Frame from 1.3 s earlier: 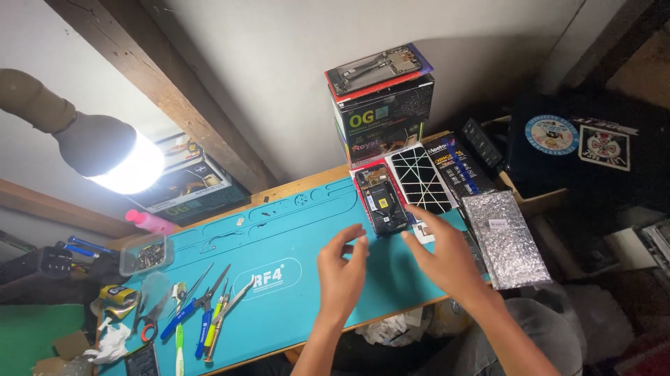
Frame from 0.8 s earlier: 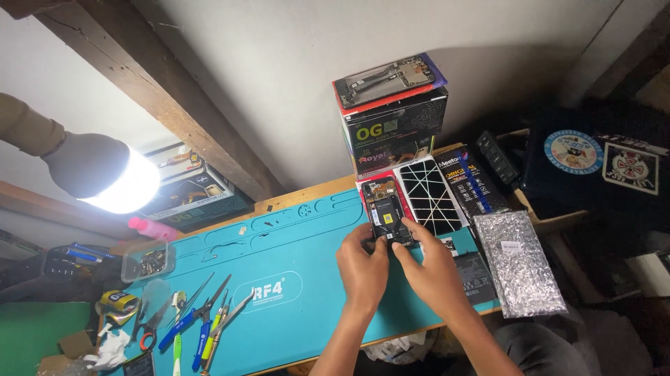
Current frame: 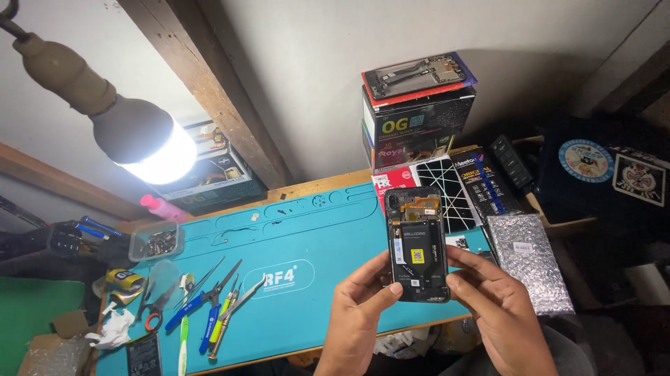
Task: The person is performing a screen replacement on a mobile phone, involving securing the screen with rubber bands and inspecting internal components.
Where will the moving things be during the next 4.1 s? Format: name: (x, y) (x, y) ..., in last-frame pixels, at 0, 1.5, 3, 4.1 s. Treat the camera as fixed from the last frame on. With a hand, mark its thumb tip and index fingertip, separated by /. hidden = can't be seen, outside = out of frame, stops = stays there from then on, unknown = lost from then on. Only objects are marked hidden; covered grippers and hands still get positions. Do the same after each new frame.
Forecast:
opened black phone with yellow sticker: (417, 245) (405, 210) stops
small white packet with blue edge: (456, 244) (443, 245) (317, 278) (303, 281)
scissors with red and black handles: (156, 313) (156, 313) hidden (160, 299)
left hand: (401, 284)/(395, 251) (397, 280)/(394, 267) (164, 322)/(168, 314) (157, 298)/(149, 295)
right hand: (451, 279)/(444, 249) (435, 262)/(447, 244) (318, 280)/(325, 265) (304, 283)/(309, 270)

